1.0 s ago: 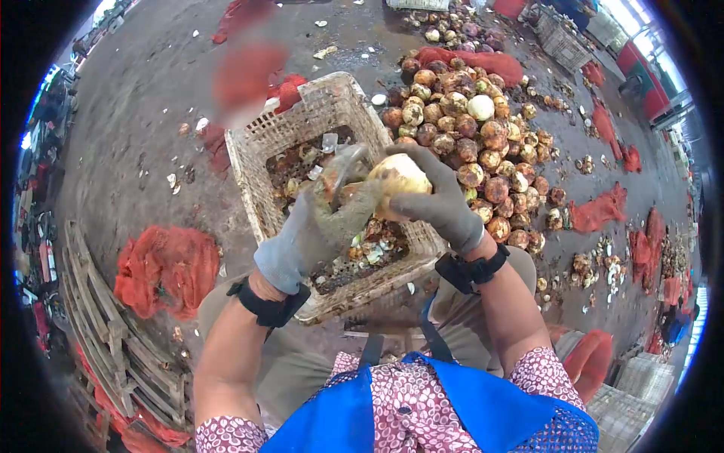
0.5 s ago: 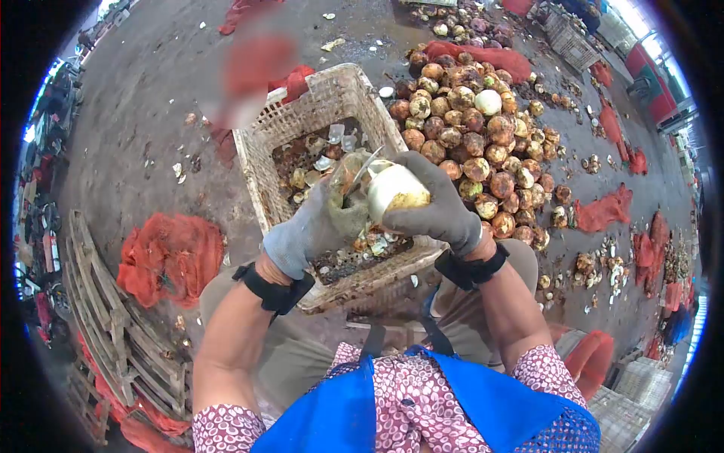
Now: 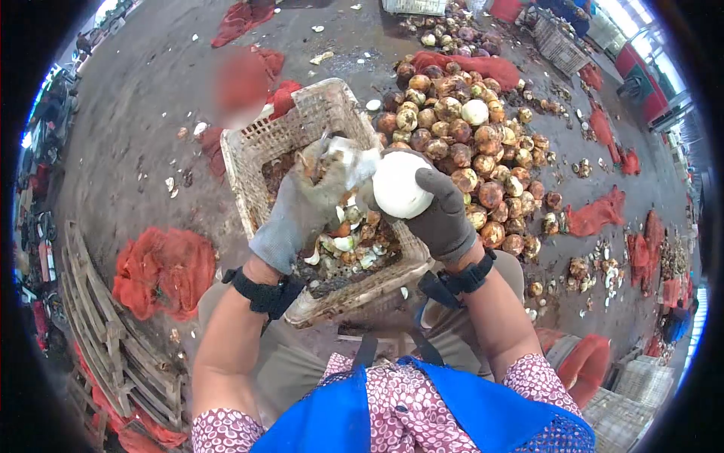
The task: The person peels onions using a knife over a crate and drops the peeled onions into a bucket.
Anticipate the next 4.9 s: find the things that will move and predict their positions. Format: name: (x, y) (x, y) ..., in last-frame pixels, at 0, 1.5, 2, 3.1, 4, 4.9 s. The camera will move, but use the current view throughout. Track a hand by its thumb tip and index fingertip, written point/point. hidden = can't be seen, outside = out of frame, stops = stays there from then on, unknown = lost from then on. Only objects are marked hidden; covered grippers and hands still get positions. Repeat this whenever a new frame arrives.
curved knife with wooden handle: (318, 162) (321, 164) (299, 169) (319, 159) (327, 221) (367, 200)
pale white onion: (402, 185) (395, 198) (416, 181) (424, 178) hidden hidden
left hand: (343, 163)/(346, 152) (362, 180)/(366, 169) (337, 179)/(335, 156) (326, 165)/(312, 149) (341, 223)/(328, 216) (381, 212)/(378, 199)
right hand: (428, 166)/(384, 153) (397, 195)/(376, 184) (442, 179)/(406, 161) (453, 156)/(406, 158) (591, 377)/(590, 373) (401, 230)/(393, 221)

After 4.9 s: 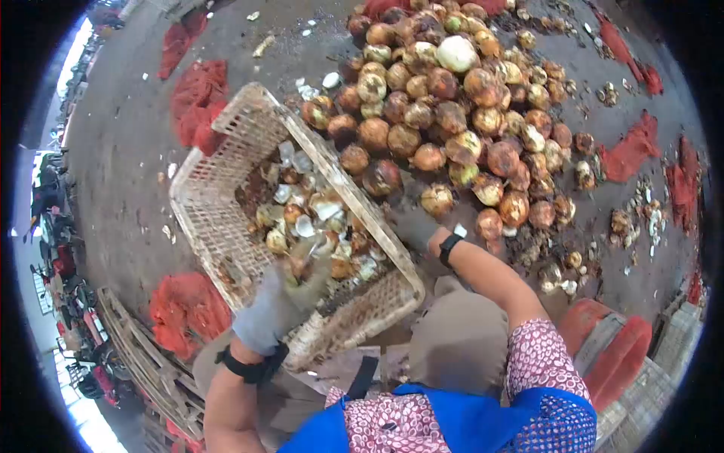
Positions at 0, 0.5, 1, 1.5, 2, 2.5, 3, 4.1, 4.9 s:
curved knife with wooden handle: (305, 256) (297, 249) (225, 274) (208, 299) (290, 289) (294, 278) (296, 274) (218, 315) (326, 369)
reddish-brown onion with dry stem: hidden (506, 184) (273, 310) (291, 275) (305, 269) (277, 289) (264, 320) (265, 377) (311, 315)
left hand: (326, 268)/(323, 246) (328, 262)/(329, 237) (251, 291)/(262, 249) (164, 254)/(183, 232) (285, 308)/(271, 266) (294, 299)/(279, 269) (295, 285)/(281, 257) (260, 340)/(249, 304) (307, 345)/(306, 325)
right hand: (398, 228)/(387, 217) (501, 191)/(508, 144) (276, 347)/(249, 256) (283, 319)/(288, 216) (296, 325)/(306, 193) (259, 339)/(277, 207) (251, 356)/(256, 245) (253, 393)/(224, 309) (292, 249)/(262, 269)

